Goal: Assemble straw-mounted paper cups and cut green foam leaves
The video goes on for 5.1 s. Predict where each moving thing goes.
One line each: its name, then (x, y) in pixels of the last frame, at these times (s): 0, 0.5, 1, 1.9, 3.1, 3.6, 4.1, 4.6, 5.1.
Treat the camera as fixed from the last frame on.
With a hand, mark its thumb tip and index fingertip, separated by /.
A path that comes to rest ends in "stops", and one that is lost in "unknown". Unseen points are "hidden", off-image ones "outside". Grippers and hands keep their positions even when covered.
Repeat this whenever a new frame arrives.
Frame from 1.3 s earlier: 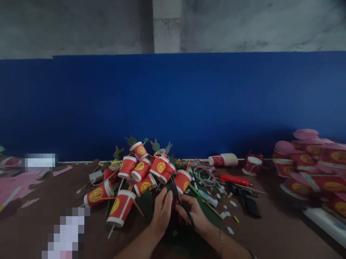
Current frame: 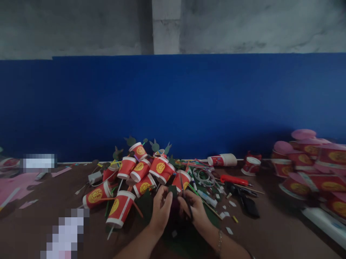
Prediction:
black-handled scissors: (185, 199) (185, 197) (186, 196) (178, 202) (178, 202) (178, 200) stops
small green foam piece: (173, 191) (173, 195) (178, 190) (170, 186) (169, 187) (170, 185) stops
right hand: (176, 199)/(179, 201) (177, 197)/(182, 203) (178, 196)/(181, 201) (171, 211)/(174, 211) (170, 210)/(174, 211) (171, 209)/(174, 209) (172, 207)/(176, 208) (172, 206)/(175, 207) (173, 204)/(175, 207)

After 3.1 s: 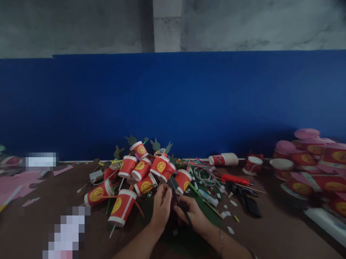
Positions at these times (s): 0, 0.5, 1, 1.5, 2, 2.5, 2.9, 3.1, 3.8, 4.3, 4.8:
black-handled scissors: (179, 201) (179, 199) (179, 199) (180, 198) (180, 198) (179, 199) (179, 198) (178, 197) (178, 199) (178, 200) (185, 196)
small green foam piece: (170, 186) (171, 184) (172, 183) (173, 183) (173, 184) (173, 184) (173, 183) (173, 183) (171, 185) (171, 187) (179, 190)
left hand: (171, 188)/(172, 193) (173, 188)/(173, 192) (175, 186)/(176, 191) (175, 188)/(175, 192) (175, 188)/(174, 192) (173, 187)/(173, 192) (173, 186)/(172, 192) (173, 187)/(170, 192) (171, 187)/(168, 190) (170, 189)/(168, 190) (178, 192)/(175, 196)
right hand: (171, 209)/(175, 210) (172, 208)/(175, 208) (173, 206)/(177, 207) (173, 205)/(176, 206) (174, 203)/(176, 206) (172, 206)/(176, 208) (172, 205)/(176, 208) (172, 204)/(176, 208) (172, 204)/(175, 208) (172, 206)/(175, 209) (177, 197)/(181, 199)

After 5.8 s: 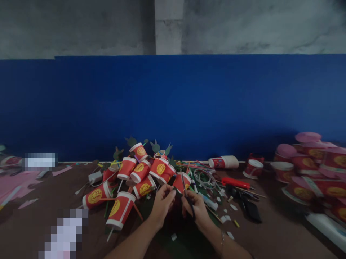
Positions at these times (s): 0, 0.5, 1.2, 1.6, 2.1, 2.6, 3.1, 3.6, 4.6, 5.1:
black-handled scissors: (185, 195) (183, 198) (181, 201) (180, 200) (180, 200) (179, 201) (179, 202) (178, 203) (178, 202) (186, 194)
small green foam piece: (177, 192) (174, 185) (174, 184) (173, 183) (172, 183) (171, 184) (171, 186) (170, 187) (170, 188) (178, 200)
left hand: (177, 191)/(173, 195) (175, 190)/(173, 194) (175, 190)/(173, 194) (175, 190)/(173, 195) (175, 189)/(171, 194) (174, 188)/(170, 194) (174, 190)/(170, 195) (173, 190)/(170, 195) (170, 190)/(166, 194) (178, 200)/(172, 203)
right hand: (179, 196)/(182, 201) (176, 201)/(178, 204) (172, 208)/(177, 208) (172, 207)/(177, 208) (172, 206)/(177, 208) (171, 207)/(177, 210) (172, 207)/(177, 211) (171, 208)/(177, 211) (170, 209)/(178, 211) (178, 197)/(180, 200)

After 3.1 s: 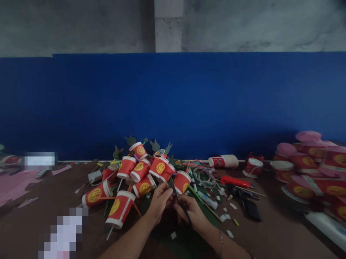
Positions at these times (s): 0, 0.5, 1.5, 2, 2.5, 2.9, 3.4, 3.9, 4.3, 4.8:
black-handled scissors: (178, 201) (178, 202) (178, 201) (185, 193) (187, 193) (184, 195) (178, 201) stops
small green foam piece: (171, 185) (170, 186) (170, 187) (178, 199) (178, 192) (174, 187) (170, 185) stops
left hand: (174, 189)/(170, 194) (173, 189)/(169, 193) (170, 189)/(166, 193) (177, 199)/(172, 201) (181, 195)/(177, 197) (175, 189)/(172, 195) (172, 188)/(168, 192) stops
right hand: (172, 206)/(177, 210) (171, 207)/(177, 210) (169, 208)/(177, 210) (177, 196)/(180, 198) (179, 195)/(183, 198) (177, 197)/(180, 201) (174, 207)/(176, 211) stops

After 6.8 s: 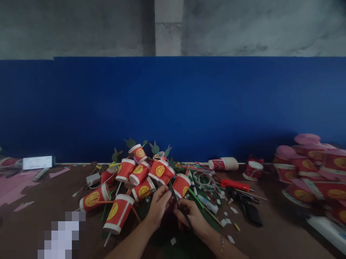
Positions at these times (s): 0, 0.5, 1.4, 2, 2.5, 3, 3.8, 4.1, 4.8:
black-handled scissors: (178, 204) (178, 203) (178, 205) (178, 205) (197, 198) (196, 196) (195, 195) (194, 196) (189, 198)
small green foam piece: (170, 188) (171, 189) (172, 193) (170, 196) (178, 204) (181, 206) (181, 205) hidden hidden
left hand: (174, 191)/(169, 196) (175, 193)/(172, 199) (173, 197)/(167, 201) (171, 198)/(167, 200) (174, 214)/(178, 204) (173, 220)/(181, 213) (174, 218)/(181, 209) (163, 218)/(175, 212) (162, 218)/(163, 216)
right hand: (171, 211)/(176, 214) (171, 211)/(175, 213) (173, 212)/(177, 215) (173, 214)/(178, 217) (189, 191)/(190, 193) (188, 190)/(189, 193) (187, 191)/(188, 193) (187, 191)/(188, 194) (180, 200)/(181, 197)

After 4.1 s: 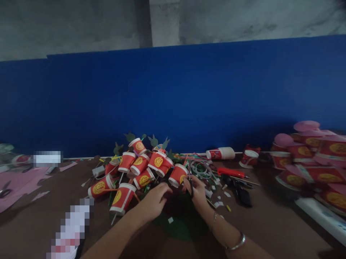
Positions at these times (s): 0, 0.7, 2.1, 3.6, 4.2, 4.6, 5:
black-handled scissors: (190, 183) (185, 185) (177, 192) (184, 183) (188, 183) (177, 190) (178, 190)
green foam sheet offcut: (144, 196) hidden (159, 170) (154, 179) (152, 195) stops
small green foam piece: hidden hidden hidden (174, 179) (179, 179) (169, 175) (171, 176)
left hand: (162, 202)/(172, 197) (161, 202)/(162, 200) (161, 178)/(159, 175) (169, 179)/(168, 177) (177, 183)/(176, 184) (168, 178)/(169, 186) (172, 180)/(172, 187)
right hand: (183, 179)/(185, 181) (177, 187)/(178, 184) (170, 197)/(171, 199) (177, 183)/(180, 186) (181, 182)/(183, 188) (171, 195)/(174, 196) (171, 195)/(174, 197)

